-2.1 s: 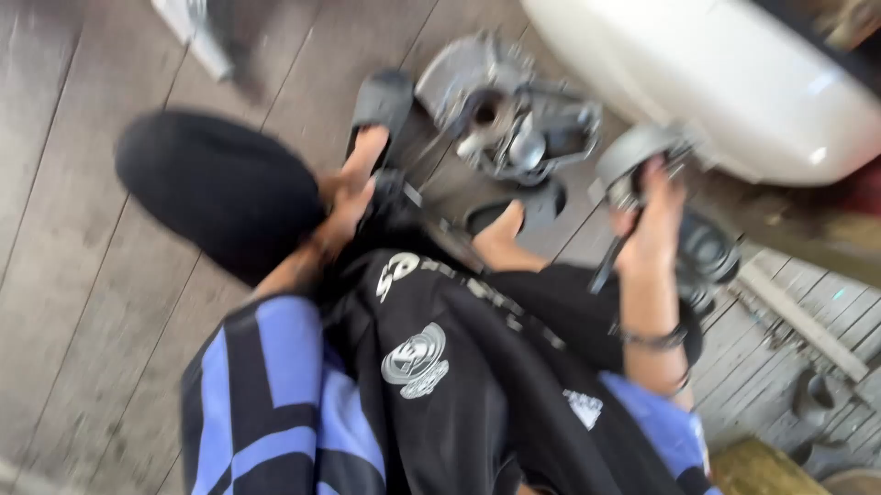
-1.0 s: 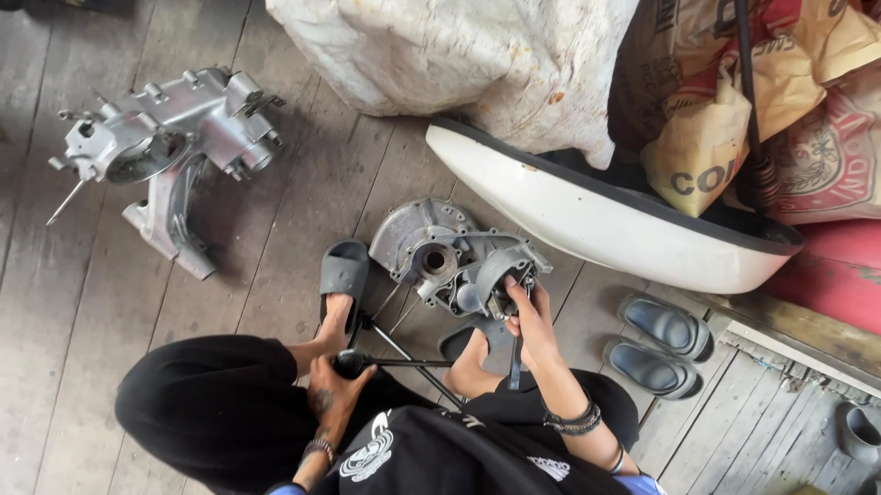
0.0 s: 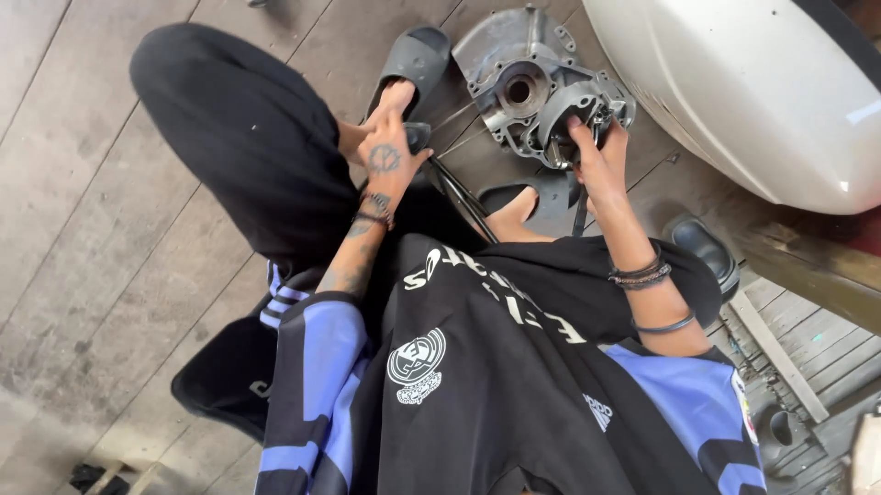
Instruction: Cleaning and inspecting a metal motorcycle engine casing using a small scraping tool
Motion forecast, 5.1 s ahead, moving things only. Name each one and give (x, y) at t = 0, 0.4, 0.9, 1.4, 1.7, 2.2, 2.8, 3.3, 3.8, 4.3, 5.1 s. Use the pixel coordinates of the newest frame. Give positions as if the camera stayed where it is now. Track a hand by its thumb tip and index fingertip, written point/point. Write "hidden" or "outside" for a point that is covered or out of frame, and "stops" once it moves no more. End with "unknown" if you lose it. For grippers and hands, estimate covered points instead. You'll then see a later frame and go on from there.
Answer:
small grey metal engine housing: (575, 117) (471, 147) (445, 155) (448, 150) (451, 145) (443, 150) (446, 153) (480, 123) (461, 135) (514, 101) (456, 135)
small black scraping brush: (581, 203) (521, 209) (467, 215) (468, 203) (469, 202) (461, 209) (467, 212) (492, 189) (485, 200) (509, 185) (477, 199)
black folding stool: (438, 179) (434, 174) (418, 178) (417, 174) (418, 173) (411, 173) (419, 172) (427, 165) (429, 161) (443, 187) (415, 162)
left hand: (426, 152)/(395, 122) (424, 145)/(409, 93) (393, 142)/(393, 134) (399, 148)/(400, 138) (406, 140)/(408, 137) (396, 150)/(389, 141) (391, 147)/(391, 149) (389, 151)/(389, 146) (402, 140)/(371, 109) (413, 137)/(418, 137) (395, 130)/(419, 116)
right hand: (569, 114)/(580, 122) (479, 137)/(452, 144) (443, 153)/(447, 161) (451, 147)/(446, 166) (449, 139)/(451, 159) (441, 145)/(441, 164) (437, 143)/(443, 161) (480, 121)/(483, 132) (462, 134)/(471, 144) (518, 103)/(498, 97) (455, 136)/(462, 147)

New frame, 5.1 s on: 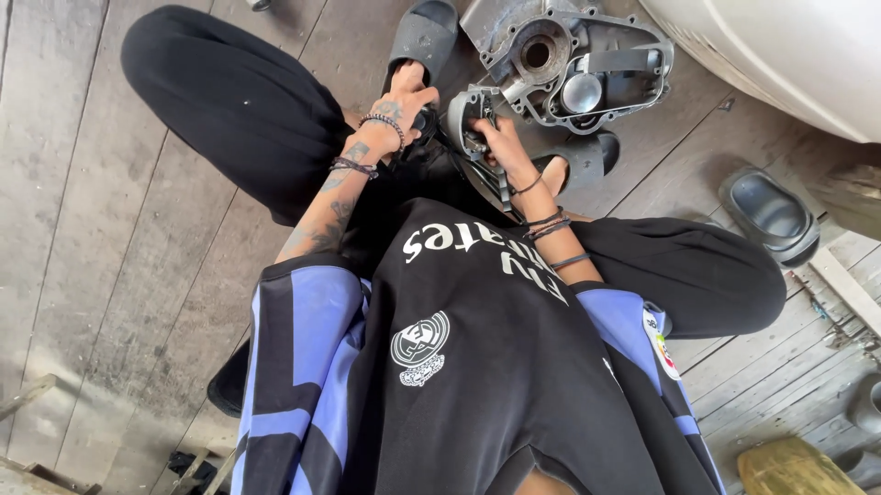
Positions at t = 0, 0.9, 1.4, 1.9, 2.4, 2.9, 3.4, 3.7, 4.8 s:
small grey metal engine housing: (472, 121) (460, 108) (449, 94) (455, 94) (444, 108) (507, 64) (561, 43) (658, 8) outside
small black scraping brush: (501, 186) (484, 173) (495, 141) (525, 138) (530, 143) (535, 148) (542, 155) (724, 33) outside
black folding stool: (434, 154) (424, 147) (421, 179) (444, 191) (440, 166) hidden hidden hidden hidden
left hand: (409, 124)/(432, 106) (411, 135)/(402, 133) (412, 156)/(397, 159) (421, 153)/(411, 155) (441, 143)/(422, 140) (474, 128)/(472, 59) (550, 129)/outside outside outside
right hand: (471, 122)/(479, 132) (465, 101)/(465, 118) (450, 93)/(472, 113) (455, 92)/(467, 104) (447, 109)/(451, 116) (507, 54)/(507, 80) (569, 37)/(566, 66) (651, 9)/outside outside

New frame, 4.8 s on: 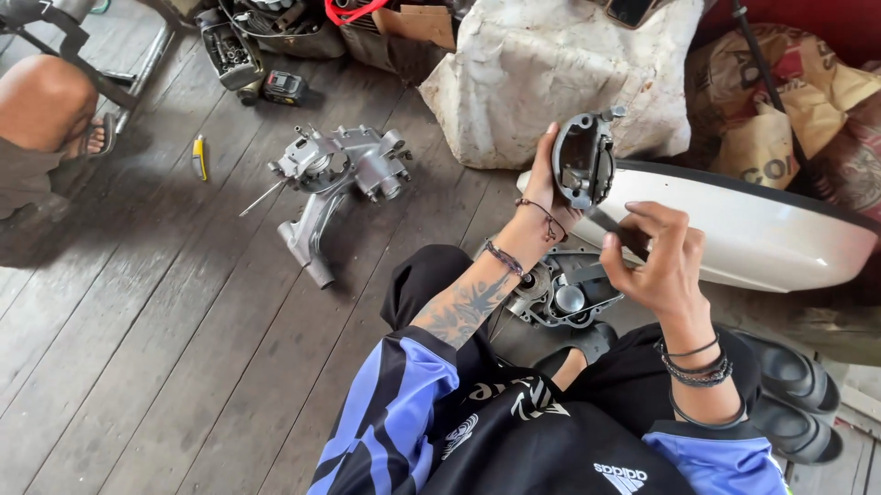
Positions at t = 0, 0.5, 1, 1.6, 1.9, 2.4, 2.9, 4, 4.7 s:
small grey metal engine housing: (584, 161) (586, 168) (591, 183) (568, 176) (562, 172) (560, 171) (558, 172) (556, 171) (548, 171)
small black scraping brush: (619, 231) (642, 208) (668, 178) (627, 219) (593, 229) (613, 217) (609, 221) (603, 225) (593, 222)
left hand: (561, 119)/(598, 141) (571, 137)/(602, 147) (571, 138)/(629, 142) (547, 129)/(592, 120) (540, 122)/(584, 123) (535, 131)/(578, 118) (529, 129)/(571, 124) (521, 131)/(580, 115) (522, 128)/(568, 118)
right hand: (612, 230)/(634, 203) (587, 207)/(659, 150) (695, 196)/(688, 169) (607, 204)/(617, 199) (578, 221)/(591, 221) (597, 211)/(607, 213) (594, 212)/(603, 215) (585, 218)/(596, 220) (579, 214)/(585, 214)

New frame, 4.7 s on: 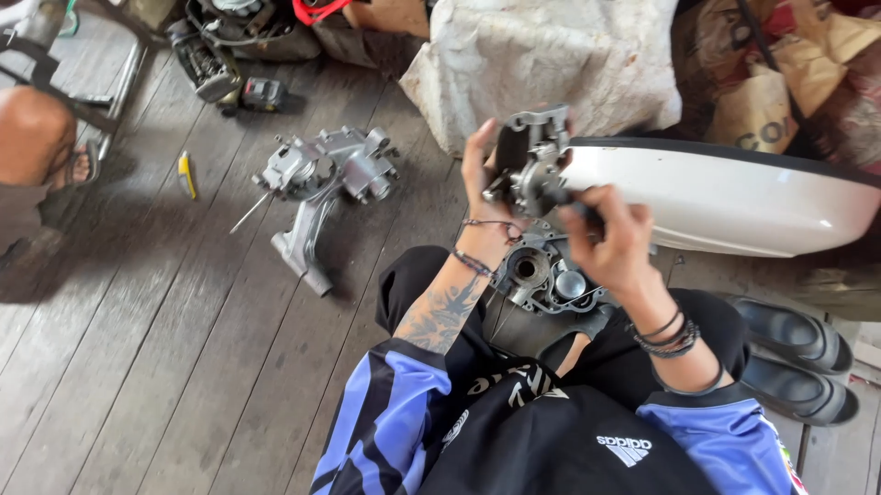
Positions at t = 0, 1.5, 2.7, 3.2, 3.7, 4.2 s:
small black scraping brush: (581, 212) (582, 216) (578, 216) (583, 212) (572, 217) (560, 223)
right hand: (565, 205)/(572, 204) (563, 212)/(571, 207) (563, 214)/(574, 210) (566, 205)/(581, 209) (559, 216)/(570, 214) (549, 224)/(557, 222)

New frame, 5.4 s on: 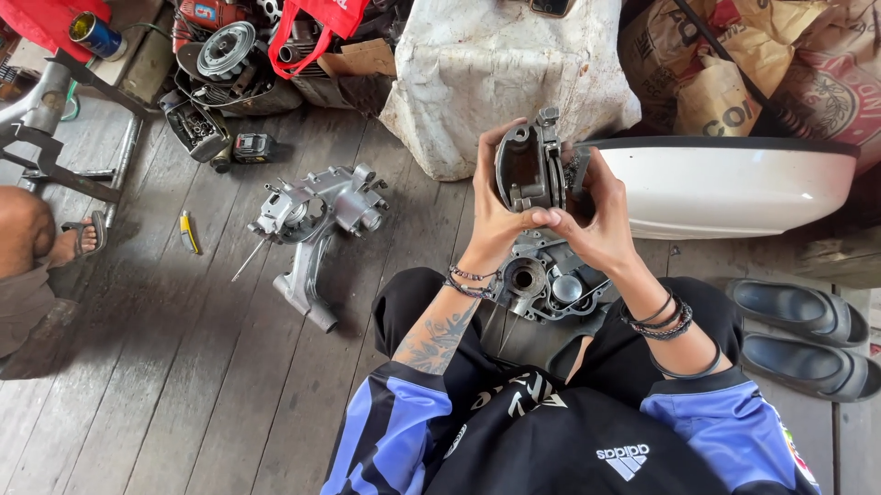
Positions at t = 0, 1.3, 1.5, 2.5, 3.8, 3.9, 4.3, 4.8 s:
small grey metal engine housing: (531, 168) (569, 211) (568, 209) (525, 180) (514, 190) (508, 189) (494, 200) (520, 217)
small black scraping brush: (580, 176) (645, 180) (642, 181) (591, 192) (552, 201) (556, 197) (572, 201) (592, 216)
left hand: (540, 220)/(511, 122) (583, 285)/(579, 162) (584, 276)/(579, 157) (505, 151)/(524, 120) (468, 170)/(497, 145) (461, 171)/(491, 147) (459, 171)/(495, 154) (499, 191)/(535, 161)
right hand: (545, 209)/(559, 161) (601, 199)/(590, 150) (600, 191)/(587, 147) (545, 212)/(563, 130) (538, 204)/(549, 222) (536, 211)/(548, 217) (541, 222)/(551, 183) (537, 217)/(576, 179)

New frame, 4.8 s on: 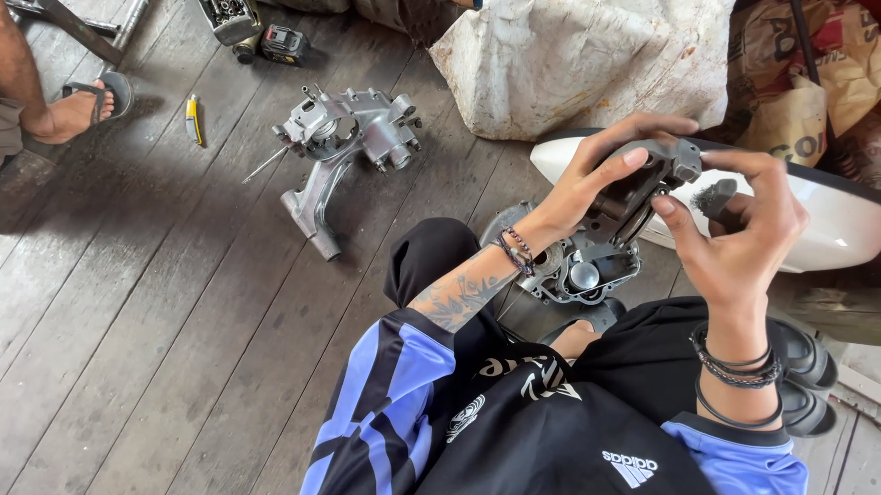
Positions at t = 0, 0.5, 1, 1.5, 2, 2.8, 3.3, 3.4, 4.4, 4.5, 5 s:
small grey metal engine housing: (640, 188) (601, 173) (589, 164) (600, 171) (636, 176) (633, 190) (618, 165) stops
small black scraping brush: (719, 206) (669, 173) (644, 155) (655, 167) (721, 168) (731, 142) (700, 154) (695, 165) (676, 179) (676, 180) (693, 167)
left hand: (643, 152)/(688, 129) (619, 142)/(642, 107) (609, 124)/(632, 111) (616, 130)/(639, 122) (647, 142)/(681, 129) (671, 153)/(699, 117) (640, 140)/(630, 110) (639, 133)/(621, 109) (649, 137)/(626, 114) (649, 134)/(629, 112) (619, 107)/(620, 110)
right hand: (656, 192)/(709, 162) (627, 167)/(638, 129) (611, 153)/(613, 116) (611, 188)/(617, 118) (678, 164)/(679, 119) (673, 169)/(686, 98) (651, 186)/(650, 140) (647, 193)/(646, 159) (651, 171)/(670, 191) (645, 175)/(663, 188) (647, 192)/(653, 153)

